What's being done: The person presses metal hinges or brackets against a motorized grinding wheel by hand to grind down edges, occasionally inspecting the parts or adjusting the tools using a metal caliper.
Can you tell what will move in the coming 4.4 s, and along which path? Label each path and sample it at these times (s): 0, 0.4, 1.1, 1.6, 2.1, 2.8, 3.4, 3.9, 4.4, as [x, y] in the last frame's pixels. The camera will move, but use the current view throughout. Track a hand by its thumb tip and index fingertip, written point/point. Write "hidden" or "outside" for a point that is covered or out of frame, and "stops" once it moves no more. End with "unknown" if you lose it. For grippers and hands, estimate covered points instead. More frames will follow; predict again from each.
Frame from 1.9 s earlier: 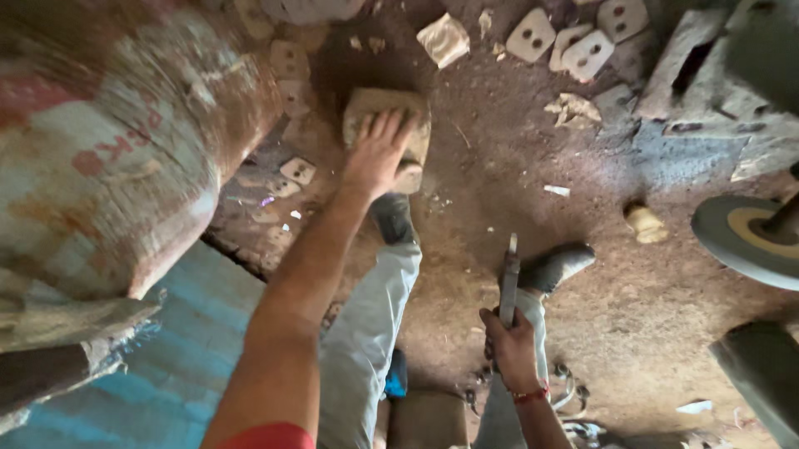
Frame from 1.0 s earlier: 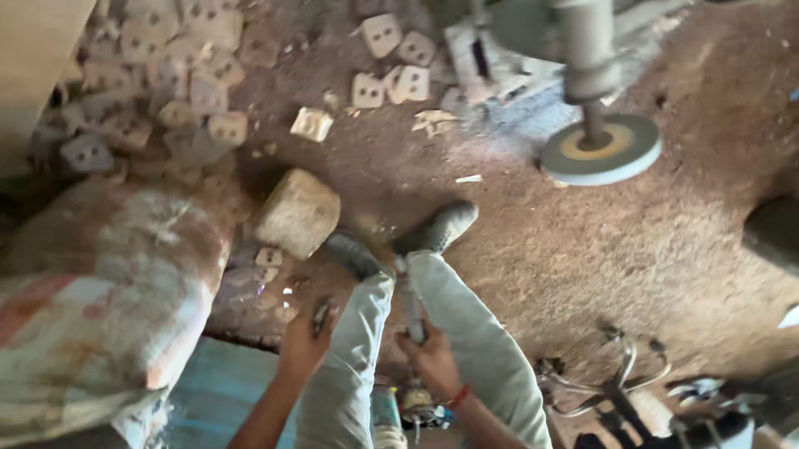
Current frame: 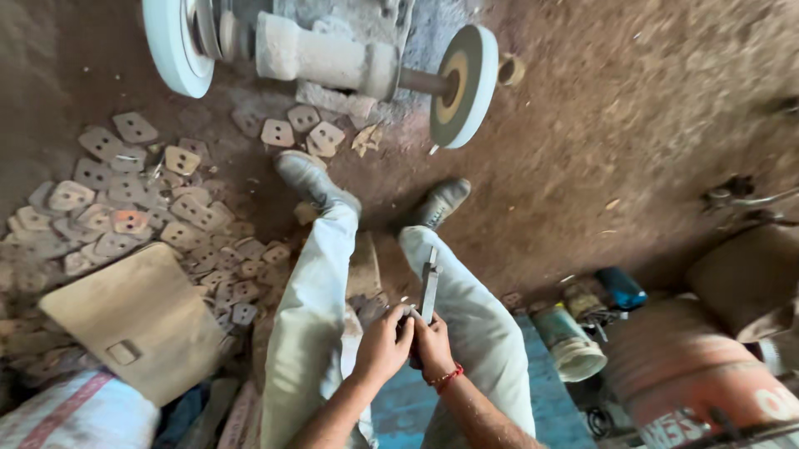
steel tool holder with cutting bit: [429, 293] [412, 267] [476, 222] [512, 171] [592, 218] outside outside [385, 300] [371, 264]
tan stone block: [361, 264] [361, 264] [343, 256] [331, 274] [311, 335] stops
small dark metal piece: [403, 324] [348, 271] hidden hidden hidden outside outside hidden hidden
left hand: [415, 322]/[414, 319] [359, 269]/[354, 265] [335, 263]/[318, 253] [338, 279]/[331, 276] [379, 309]/[379, 296] outside/[483, 413] outside [385, 334]/[374, 295] [376, 305]/[364, 276]
right hand: [413, 313]/[408, 314] [396, 293]/[400, 299] [460, 233]/[461, 241] [492, 179]/[494, 186] [565, 215]/[567, 223] outside/[584, 445] outside [399, 303]/[380, 290] [378, 260]/[361, 246]

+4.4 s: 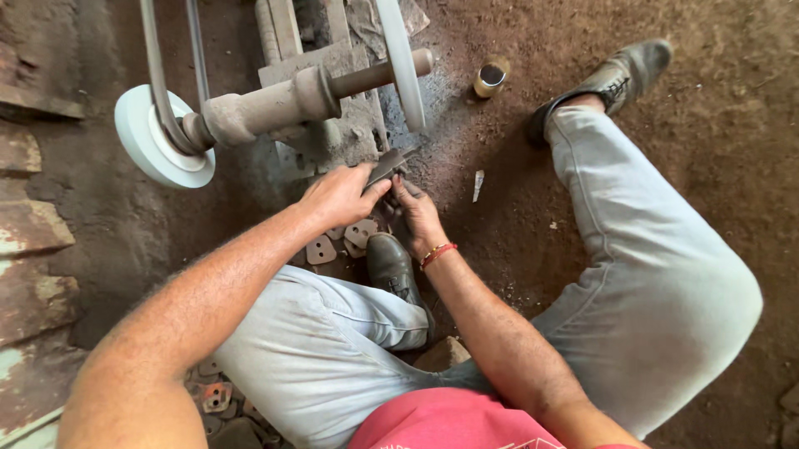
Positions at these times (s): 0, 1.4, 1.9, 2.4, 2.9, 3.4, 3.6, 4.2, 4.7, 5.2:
steel tool holder with cutting bit: [383, 171] [388, 165] [386, 163] [385, 160] [389, 159] stops
left hand: [386, 186]/[377, 178] [395, 178]/[370, 181] [395, 176]/[371, 181] [393, 173]/[370, 177] [393, 174]/[368, 184] [398, 173]/[377, 181] stops
right hand: [400, 178]/[386, 178] [402, 170]/[386, 171] [403, 169]/[387, 171] [399, 166]/[384, 171] [400, 168]/[384, 178] [406, 166]/[390, 169] stops

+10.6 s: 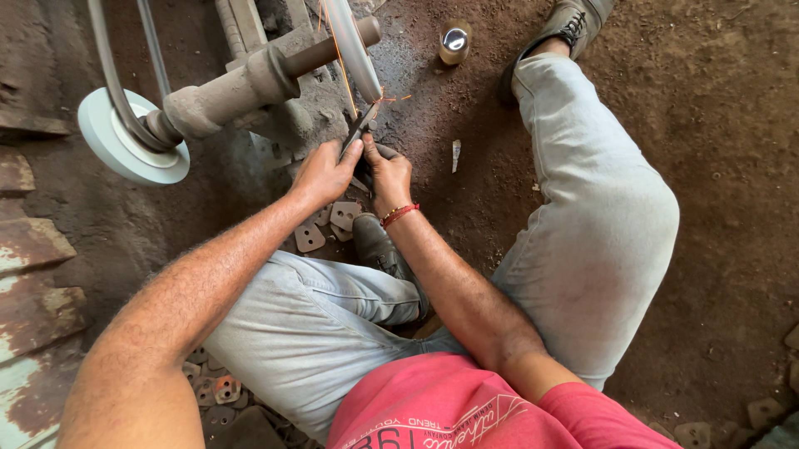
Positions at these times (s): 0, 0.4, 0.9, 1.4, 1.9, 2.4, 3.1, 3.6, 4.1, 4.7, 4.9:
steel tool holder with cutting bit: [356, 131] [355, 133] [358, 133] [358, 139] [359, 137] [369, 141] [373, 141] [361, 142] [365, 134] [361, 127] [361, 126]
left hand: [360, 143]/[347, 158] [361, 143]/[350, 154] [364, 150]/[344, 152] [362, 162]/[344, 150] [366, 155]/[347, 152] [376, 152]/[352, 157] [377, 161]/[357, 159] [362, 150]/[358, 156] [365, 148]/[349, 154] [362, 136]/[359, 142] [364, 136]/[359, 142]
right hand: [368, 136]/[359, 147] [367, 137]/[358, 147] [373, 139]/[358, 142] [376, 142]/[361, 141] [379, 138]/[359, 137] [383, 148]/[363, 147] [391, 149]/[370, 147] [381, 149]/[367, 146] [384, 144]/[365, 141] [380, 133]/[366, 141] [379, 130]/[366, 138]

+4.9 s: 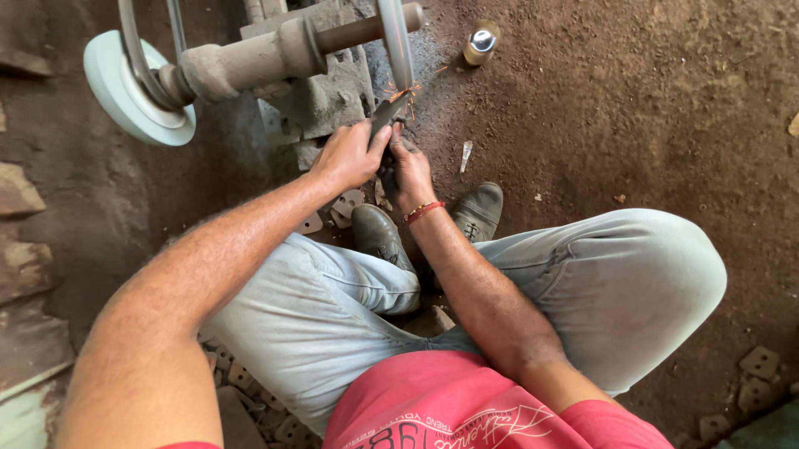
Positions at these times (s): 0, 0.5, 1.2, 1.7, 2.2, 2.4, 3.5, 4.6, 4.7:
left hand: [388, 130]/[379, 134] [388, 130]/[370, 144] [385, 129]/[372, 149] [384, 125]/[370, 146] [380, 124]/[377, 149] [380, 123]/[376, 143] [382, 123]/[374, 149] [385, 123]/[370, 154] [384, 123]/[370, 154]

